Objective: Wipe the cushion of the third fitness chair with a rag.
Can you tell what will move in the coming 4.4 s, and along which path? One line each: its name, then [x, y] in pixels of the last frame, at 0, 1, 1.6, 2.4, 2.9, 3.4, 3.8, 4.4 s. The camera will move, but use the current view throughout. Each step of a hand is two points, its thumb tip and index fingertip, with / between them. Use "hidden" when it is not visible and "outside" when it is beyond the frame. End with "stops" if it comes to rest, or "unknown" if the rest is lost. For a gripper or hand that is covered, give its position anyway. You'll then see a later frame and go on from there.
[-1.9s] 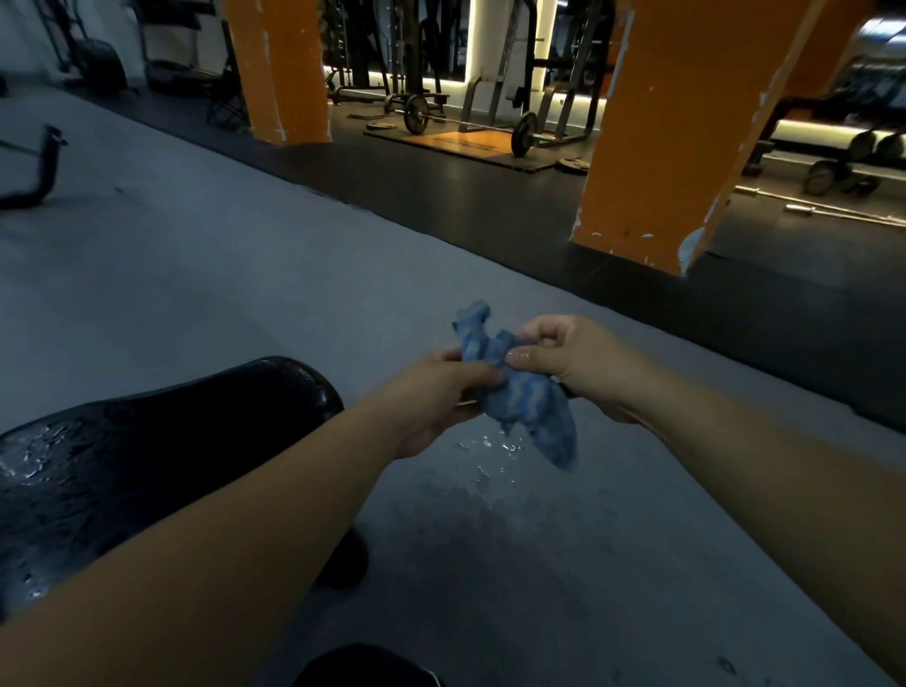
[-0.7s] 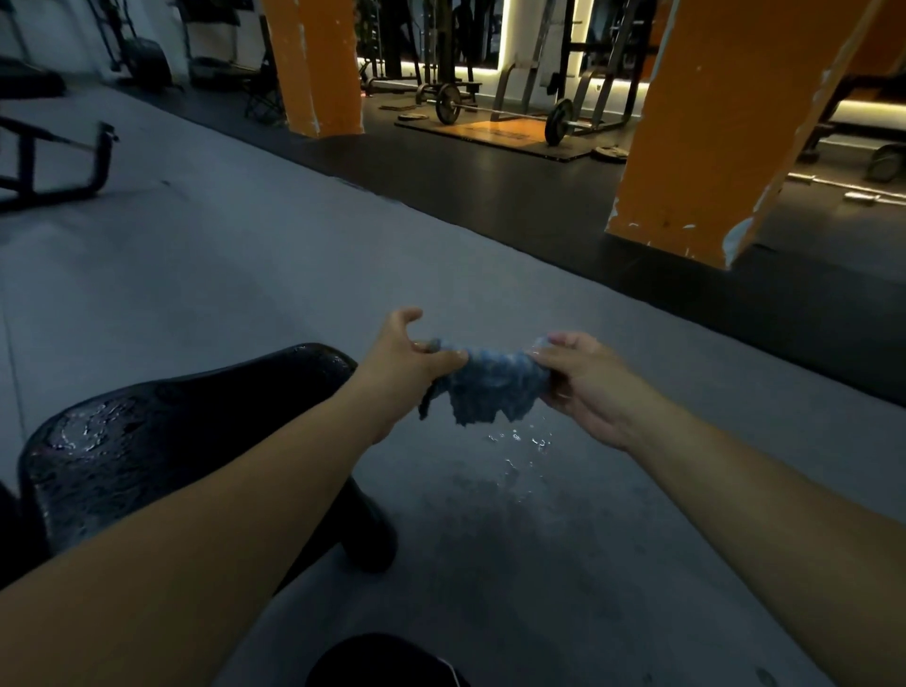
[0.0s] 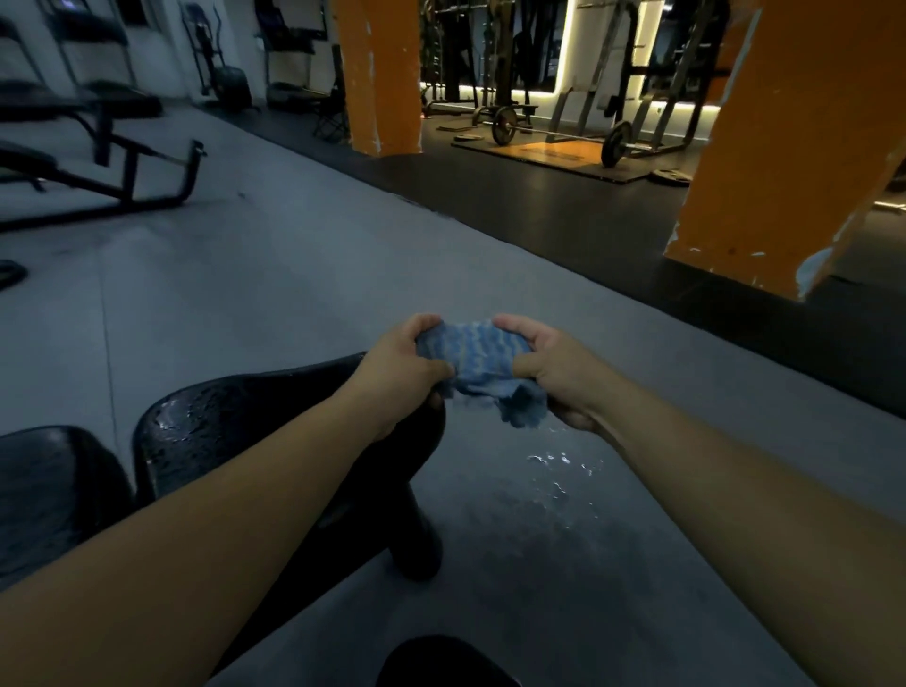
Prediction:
blue patterned rag: [481, 361] [347, 377] [313, 421] [270, 447] [269, 453] [239, 436] [198, 451] [191, 474]
left hand: [450, 365]/[440, 321] [298, 405]/[289, 378] [258, 420]/[250, 387] [212, 446]/[200, 419] [201, 458]/[189, 423] [161, 485]/[154, 443] [106, 505]/[118, 476] [104, 516]/[101, 476]
right hand: [516, 380]/[492, 329] [336, 371]/[355, 346] [297, 436]/[296, 385] [251, 467]/[251, 407] [256, 476]/[241, 426] [209, 436]/[214, 389] [172, 460]/[176, 411] [135, 530]/[149, 460]

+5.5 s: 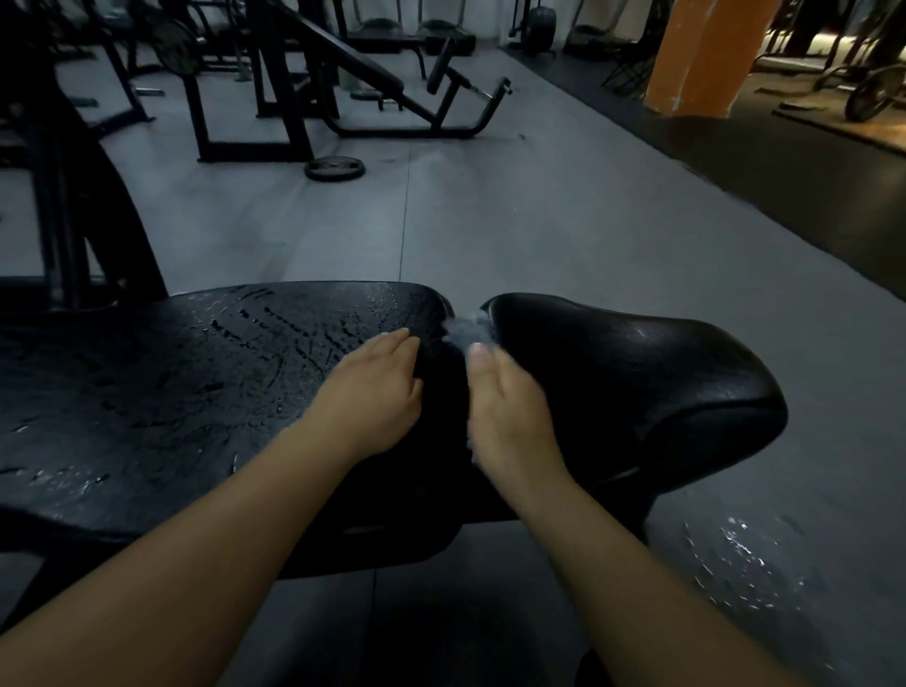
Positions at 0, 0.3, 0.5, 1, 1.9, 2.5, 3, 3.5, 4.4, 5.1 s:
blue patterned rag: [467, 337] [423, 382] [403, 356] [380, 420] [402, 370] [404, 408] [371, 420] [392, 357] [377, 338] [354, 460]
left hand: [414, 376]/[411, 338] [371, 380]/[374, 339] [342, 372]/[349, 338] [348, 358]/[349, 325] [338, 352]/[345, 327] [333, 348]/[342, 316] [326, 351]/[335, 328] [331, 348]/[338, 317] [301, 358]/[301, 328] [283, 376]/[294, 337]
right hand: [474, 349]/[452, 362] [406, 421]/[388, 397] [353, 403]/[345, 373] [394, 430]/[404, 445] [366, 369]/[389, 367] [346, 384]/[395, 340] [338, 399]/[336, 360] [380, 341]/[374, 310] [358, 313]/[360, 289] [338, 440]/[333, 382]

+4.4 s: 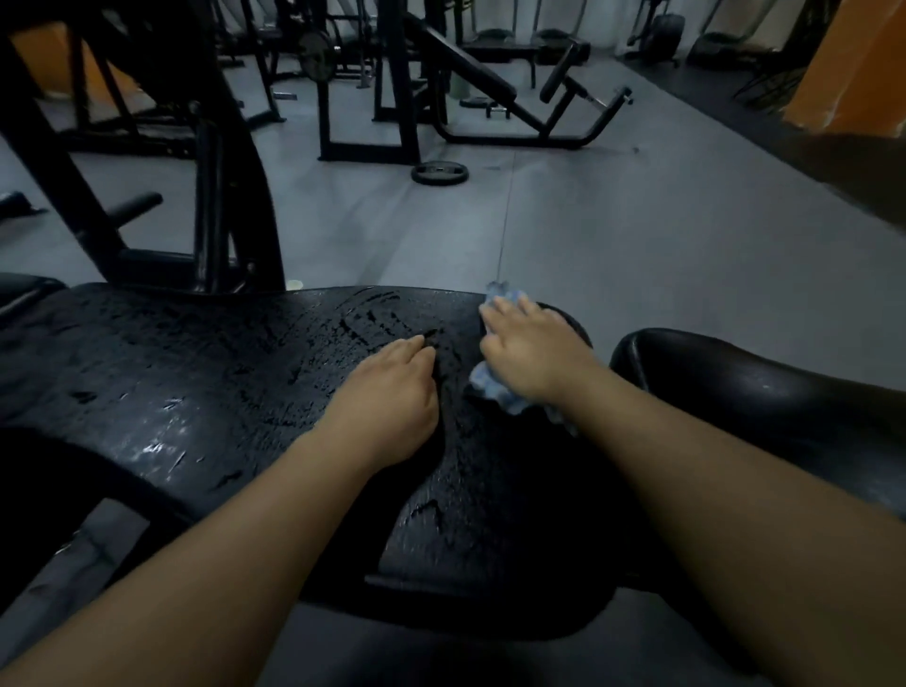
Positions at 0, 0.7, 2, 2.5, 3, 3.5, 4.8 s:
blue patterned rag: [503, 361] [492, 512] [430, 418] [420, 406] [421, 409] [414, 409] [380, 438]
left hand: [428, 375]/[428, 340] [411, 393]/[423, 351] [352, 389]/[390, 354] [363, 379]/[392, 349] [354, 370]/[368, 348] [339, 371]/[350, 353] [304, 380]/[331, 352]
right hand: [489, 332]/[488, 305] [483, 489]/[469, 412] [394, 382]/[418, 339] [381, 376]/[384, 331] [393, 371]/[378, 329] [380, 365]/[374, 323] [331, 388]/[372, 347]

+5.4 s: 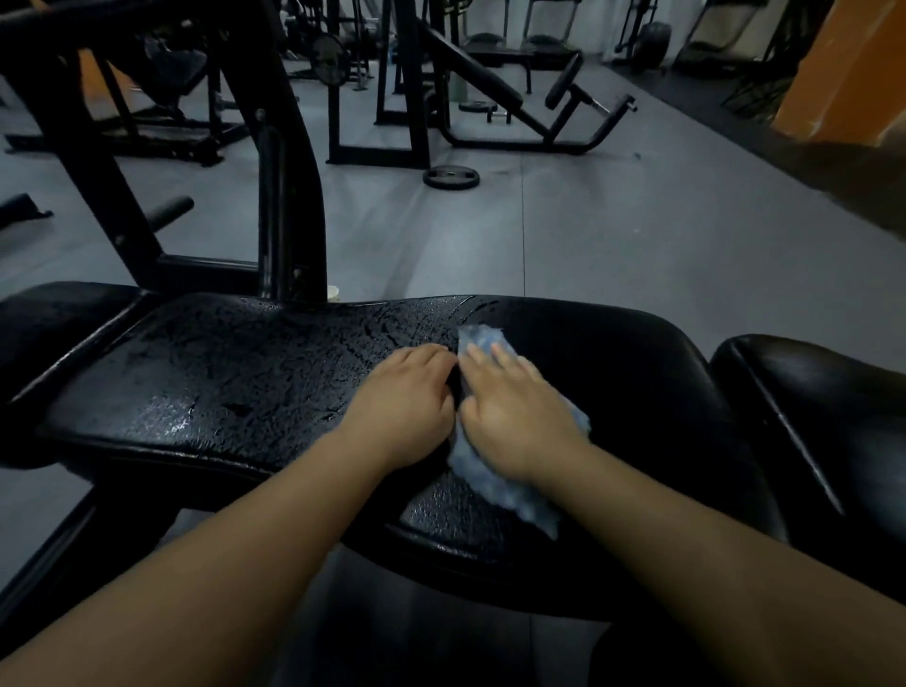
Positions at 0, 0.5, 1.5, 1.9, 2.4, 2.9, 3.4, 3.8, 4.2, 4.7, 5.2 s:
blue patterned rag: [503, 432] [486, 383] [485, 506] [459, 505] [454, 490] [429, 412] [387, 434] [433, 385] [428, 366] [412, 370] [396, 412]
left hand: [445, 388]/[450, 365] [432, 374]/[434, 345] [400, 388]/[410, 354] [387, 379]/[387, 351] [366, 385]/[387, 351] [345, 379]/[373, 340] [338, 383]/[366, 346] [340, 380]/[367, 335] [340, 377]/[355, 338] [328, 369]/[342, 338] [326, 373]/[334, 346]
right hand: [466, 393]/[458, 350] [452, 344]/[439, 316] [483, 486]/[449, 413] [449, 507]/[420, 421] [434, 440]/[424, 377] [398, 385]/[424, 338] [357, 385]/[373, 337] [401, 336]/[413, 301] [401, 322]/[405, 295] [372, 321]/[375, 290] [349, 377]/[334, 334]

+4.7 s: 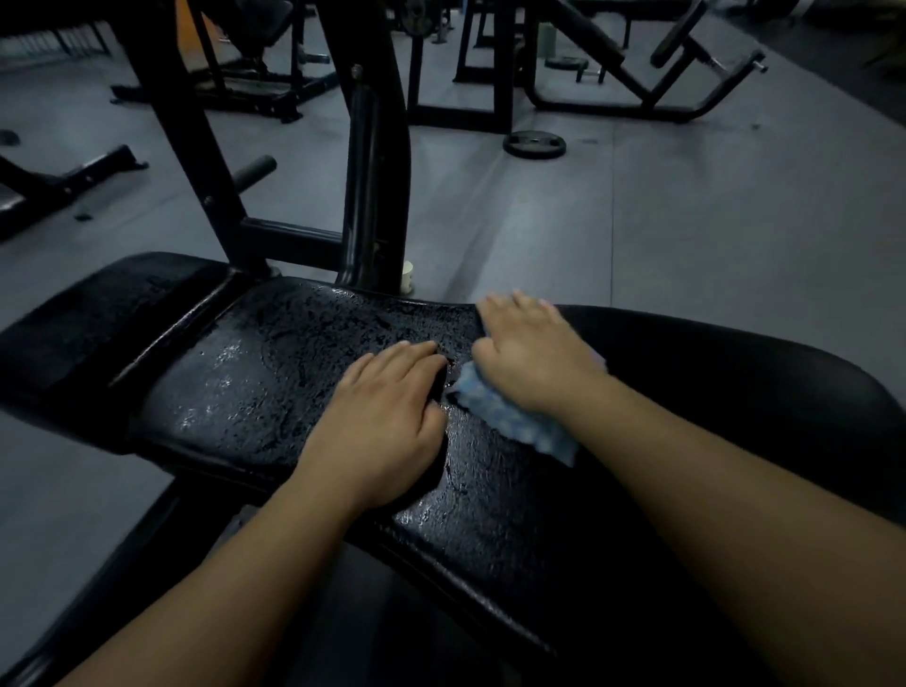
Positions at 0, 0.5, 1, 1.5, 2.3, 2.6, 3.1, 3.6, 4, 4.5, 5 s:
blue patterned rag: [521, 397] [510, 457] [477, 453] [437, 481] [393, 467] [417, 399] [391, 469] [344, 453] [367, 412] [338, 507] [357, 458]
left hand: [438, 400]/[447, 353] [434, 403]/[436, 361] [404, 390]/[424, 339] [392, 395]/[411, 356] [351, 384]/[390, 340] [357, 382]/[384, 347] [351, 388]/[384, 349] [289, 372]/[328, 329] [297, 361]/[336, 328] [299, 365]/[320, 326] [286, 367]/[303, 325]
right hand: [483, 336]/[482, 294] [461, 412]/[441, 350] [444, 406]/[437, 337] [429, 507]/[454, 428] [375, 413]/[390, 352] [391, 339]/[410, 314] [363, 415]/[375, 347] [311, 406]/[321, 341] [329, 359]/[345, 316] [310, 479]/[319, 413] [317, 405]/[337, 339]

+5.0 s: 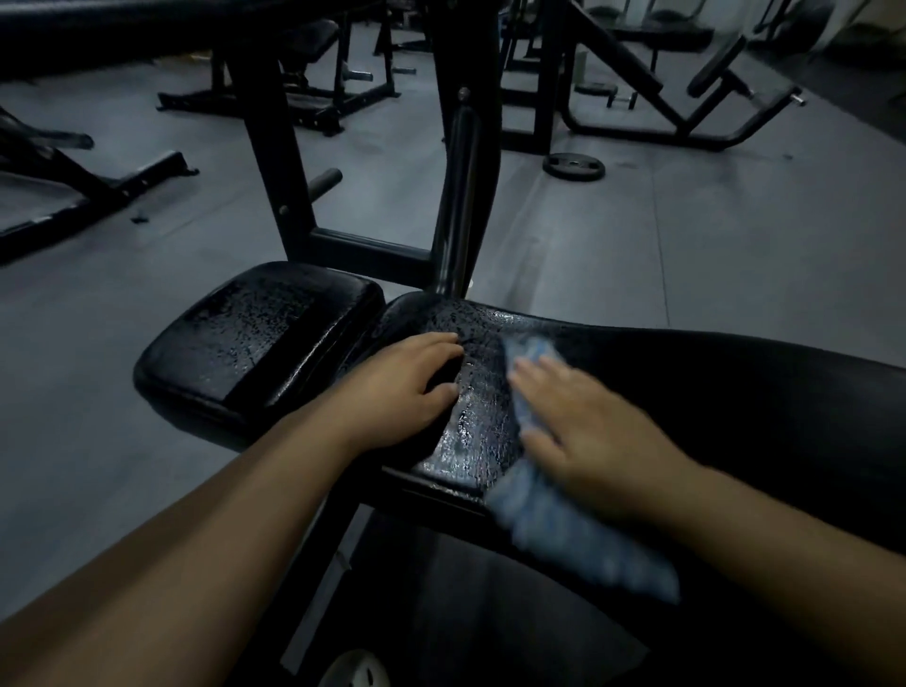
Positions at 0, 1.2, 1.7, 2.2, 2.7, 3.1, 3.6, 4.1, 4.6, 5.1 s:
blue patterned rag: [555, 482] [470, 475] [498, 451] [466, 378] [446, 379] [449, 418] [404, 404] [363, 439] [369, 429] [360, 278]
left hand: [457, 384]/[462, 342] [399, 361]/[416, 325] [406, 360]/[414, 322] [383, 364]/[397, 336] [351, 360]/[379, 327] [345, 367]/[358, 337] [334, 389]/[334, 349] [298, 370]/[309, 327] [281, 357]/[298, 323] [244, 346]/[271, 326]
right hand: [524, 426]/[509, 359] [451, 464]/[421, 392] [479, 396]/[486, 347] [448, 334]/[453, 308] [416, 336]/[426, 304] [427, 378]/[424, 333] [372, 353]/[380, 322] [324, 395]/[326, 367] [336, 387]/[355, 374] [285, 296]/[295, 314]

